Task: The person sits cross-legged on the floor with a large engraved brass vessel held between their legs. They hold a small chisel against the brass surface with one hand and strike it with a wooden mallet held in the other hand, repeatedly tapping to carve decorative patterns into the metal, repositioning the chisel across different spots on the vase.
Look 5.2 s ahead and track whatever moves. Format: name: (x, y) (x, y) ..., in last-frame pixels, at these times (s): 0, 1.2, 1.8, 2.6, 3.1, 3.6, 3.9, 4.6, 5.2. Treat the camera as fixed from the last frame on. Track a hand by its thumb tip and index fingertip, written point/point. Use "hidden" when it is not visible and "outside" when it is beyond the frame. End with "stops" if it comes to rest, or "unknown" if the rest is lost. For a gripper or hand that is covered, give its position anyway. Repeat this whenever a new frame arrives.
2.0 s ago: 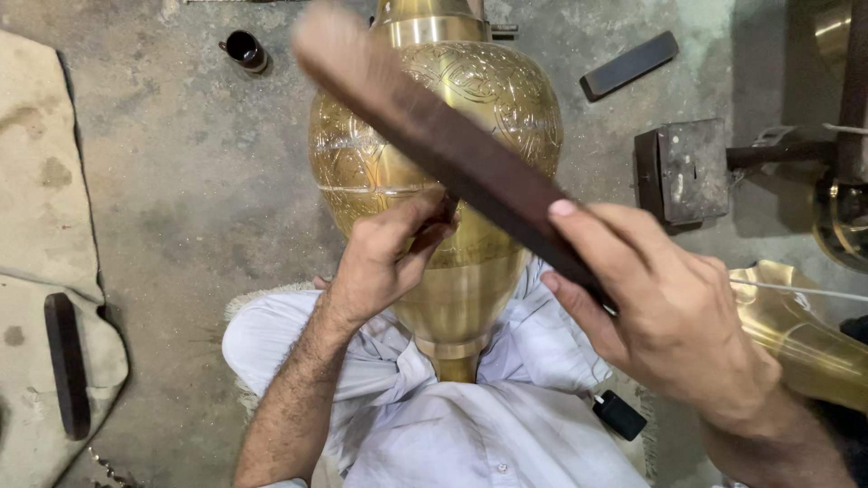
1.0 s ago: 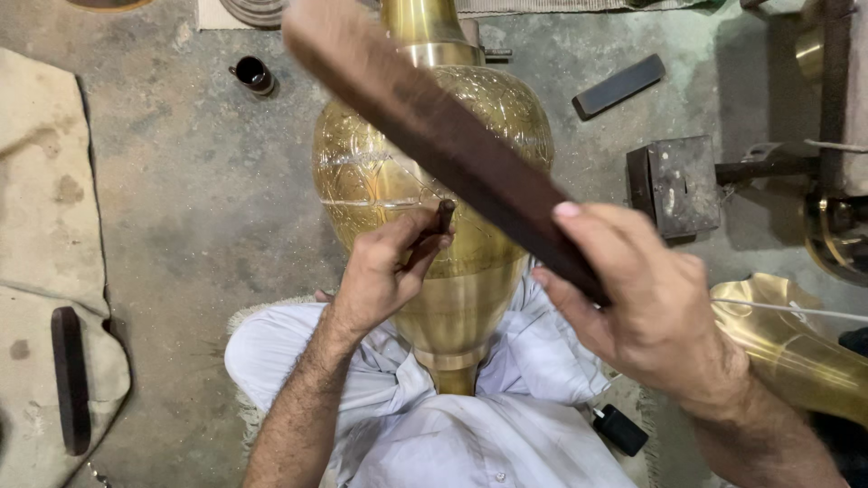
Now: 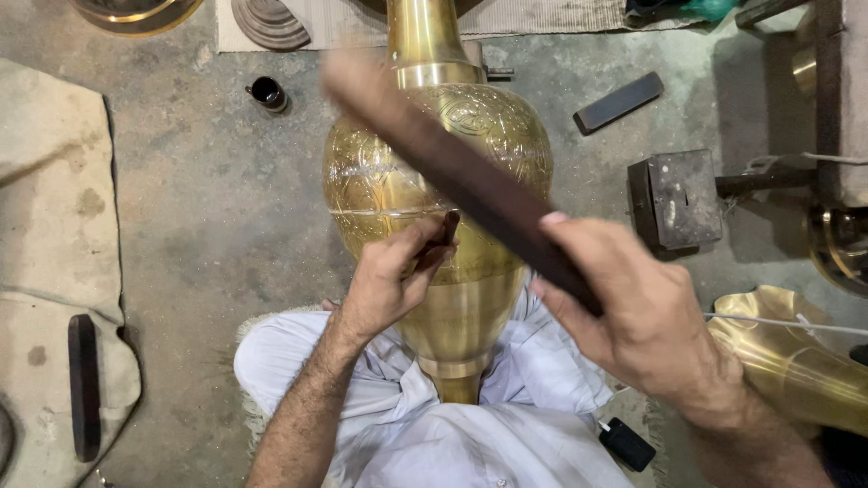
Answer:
long dark wooden mallet stick with worn pale tip: (464, 180) (527, 197) (555, 272) (428, 235) (361, 272) (296, 275) (254, 264) (252, 263) (332, 279)
small dark metal chisel: (448, 230) (465, 246) (487, 270) (376, 256) (381, 289) (377, 294) (375, 297) (389, 290) (394, 295)
left hand: (445, 253)/(445, 224) (452, 263)/(471, 233) (455, 273)/(504, 258) (393, 264)/(369, 247) (403, 268)/(383, 252) (411, 279)/(389, 262) (410, 282)/(382, 260) (410, 270)/(400, 261) (413, 281)/(387, 255)
right hand: (533, 285)/(548, 212) (556, 311)/(610, 259) (557, 354)/(610, 328) (503, 292)/(471, 228) (455, 305)/(387, 256) (388, 303)/(317, 263) (376, 287)/(301, 254) (397, 283)/(316, 254) (423, 295)/(357, 264)

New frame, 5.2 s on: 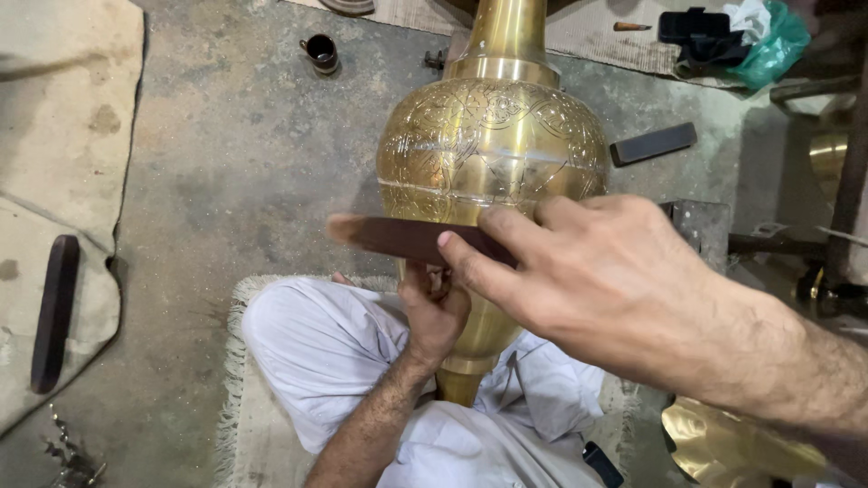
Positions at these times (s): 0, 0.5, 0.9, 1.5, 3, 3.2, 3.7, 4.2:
long dark wooden mallet stick with worn pale tip: (431, 244) (434, 255) (388, 248) (414, 282) (445, 252) (432, 254) (450, 262) (427, 265)
left hand: (460, 268)/(440, 237) (466, 272)/(458, 249) (483, 273)/(473, 268) (460, 280)/(465, 255) (466, 287)/(469, 259) (469, 289)/(472, 256) (475, 284)/(472, 256) (457, 276)/(467, 255)
right hand: (522, 278)/(462, 234) (526, 288)/(461, 243) (517, 303)/(455, 249) (524, 327)/(462, 281) (541, 318)/(465, 253) (548, 303)/(475, 259) (559, 312)/(480, 261) (529, 314)/(463, 270)

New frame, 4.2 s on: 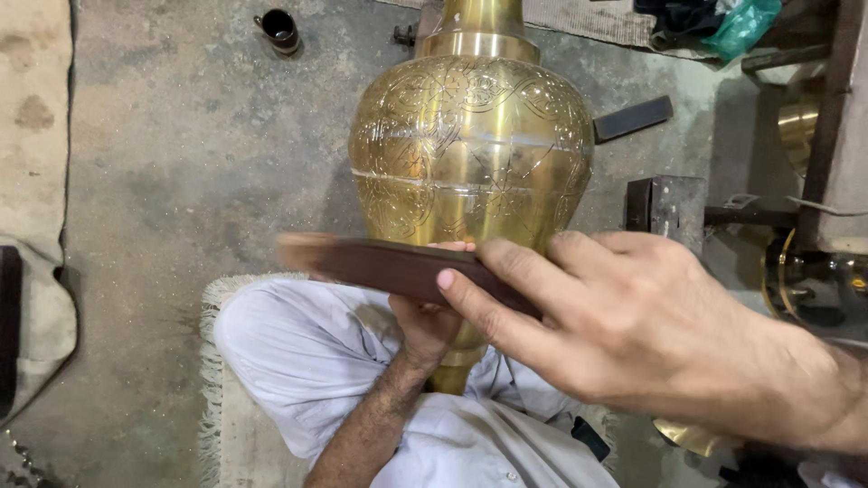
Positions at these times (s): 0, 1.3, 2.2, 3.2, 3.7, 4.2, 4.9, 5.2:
long dark wooden mallet stick with worn pale tip: (414, 272) (618, 285) (636, 236) (659, 129) (640, 146) (597, 164) (602, 144) (600, 188)
small dark metal chisel: hidden (413, 223) (513, 185) (508, 187) (512, 203) (490, 215) (497, 213) (495, 224)
left hand: (444, 272)/(453, 249) (430, 239)/(412, 205) (521, 203)/(514, 158) (512, 206)/(505, 175) (517, 206)/(509, 193) (501, 212)/(491, 176) (508, 211)/(500, 188) (504, 215)/(503, 183)
right hand: (528, 319)/(455, 277) (671, 362)/(627, 331) (650, 320)/(687, 264) (708, 250)/(765, 178) (703, 252)/(755, 189) (663, 250)/(678, 191) (678, 241)/(704, 183) (669, 250)/(663, 191)

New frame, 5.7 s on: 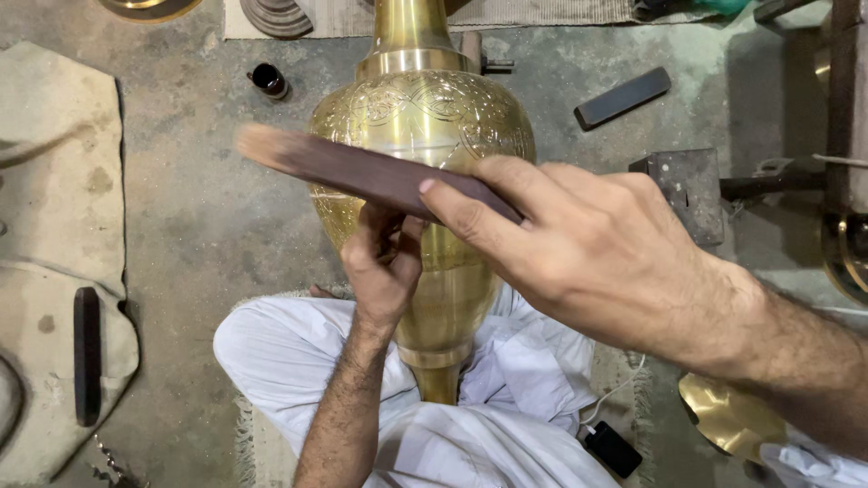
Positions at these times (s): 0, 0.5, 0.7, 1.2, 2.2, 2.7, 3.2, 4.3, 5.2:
long dark wooden mallet stick with worn pale tip: (380, 178) (348, 161) (363, 165) (384, 178) (415, 194) (411, 199) (391, 177) (423, 191) (451, 152)
small dark metal chisel: (401, 225) (404, 226) (406, 223) (406, 226) (411, 232) (411, 238) (414, 233) (424, 235) (439, 213)
left hand: (412, 215)/(404, 192) (415, 216)/(397, 199) (411, 219)/(399, 195) (414, 222)/(406, 194) (428, 223)/(415, 196) (427, 230)/(412, 196) (430, 227)/(415, 206) (441, 233)/(431, 214) (447, 230)/(433, 208)
right hand: (486, 229)/(436, 176) (471, 229)/(433, 175) (477, 225)/(438, 174) (479, 233)/(449, 179) (509, 247)/(477, 194) (507, 256)/(472, 204) (501, 244)/(488, 188) (518, 254)/(500, 198) (557, 251)/(572, 190)

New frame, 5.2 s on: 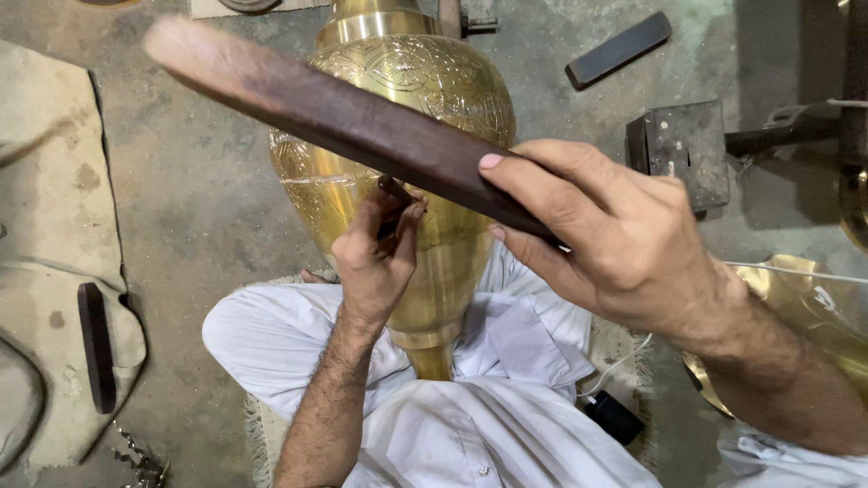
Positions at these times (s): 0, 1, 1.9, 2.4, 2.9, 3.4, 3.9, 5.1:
long dark wooden mallet stick with worn pale tip: (369, 129) (472, 135) (534, 167) (567, 188) (593, 199) (601, 201) (613, 200) (483, 185)
small dark metal chisel: (401, 192) (430, 182) (474, 195) (478, 200) (475, 204) (472, 210) (470, 214) (362, 167)
left hand: (412, 210)/(393, 188) (427, 209)/(429, 168) (451, 214)/(482, 181) (455, 214)/(480, 191) (447, 220)/(486, 193) (451, 227)/(480, 202) (446, 229)/(478, 206) (371, 194)/(365, 144)
right hand: (502, 231)/(504, 164) (544, 234)/(570, 174) (550, 278)/(594, 238) (561, 294)/(609, 260) (565, 305)/(621, 277) (559, 306)/(616, 276) (562, 309)/(623, 285) (523, 270)/(547, 215)

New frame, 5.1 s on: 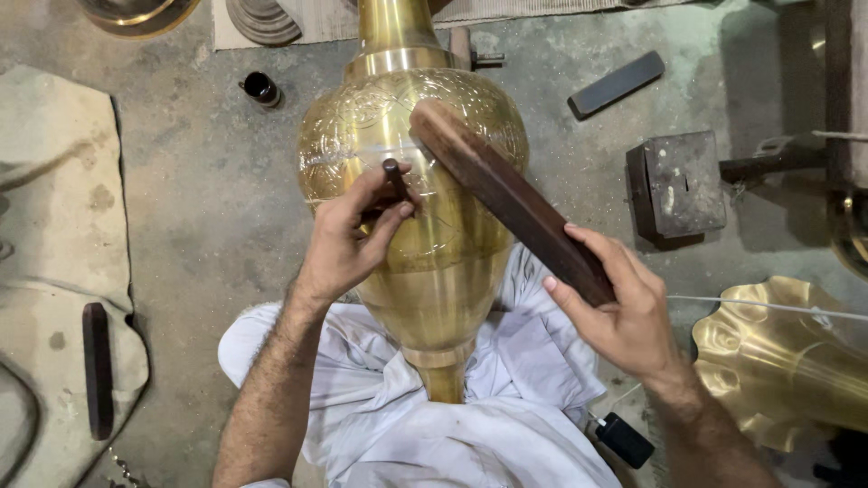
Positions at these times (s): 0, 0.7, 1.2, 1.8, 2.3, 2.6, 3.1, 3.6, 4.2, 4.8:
long dark wooden mallet stick with worn pale tip: (513, 203) (424, 105) (420, 113) (407, 164) (401, 133) (418, 174) (457, 164) (413, 119) (430, 110) (435, 107)
left hand: (405, 211)/(403, 164) (406, 211)/(399, 171) (398, 212)/(395, 172) (400, 213)/(398, 191) (405, 215)/(400, 191) (401, 216)/(403, 182) (408, 207)/(405, 164) (404, 207)/(398, 170) stops
right hand: (551, 283)/(574, 231) (495, 224)/(517, 145) (500, 229)/(519, 160) (487, 252)/(482, 183) (488, 251)/(505, 189) (488, 257)/(484, 191) (514, 236)/(516, 172) (489, 226)/(503, 155) (491, 224)/(502, 156) (498, 227)/(535, 152)

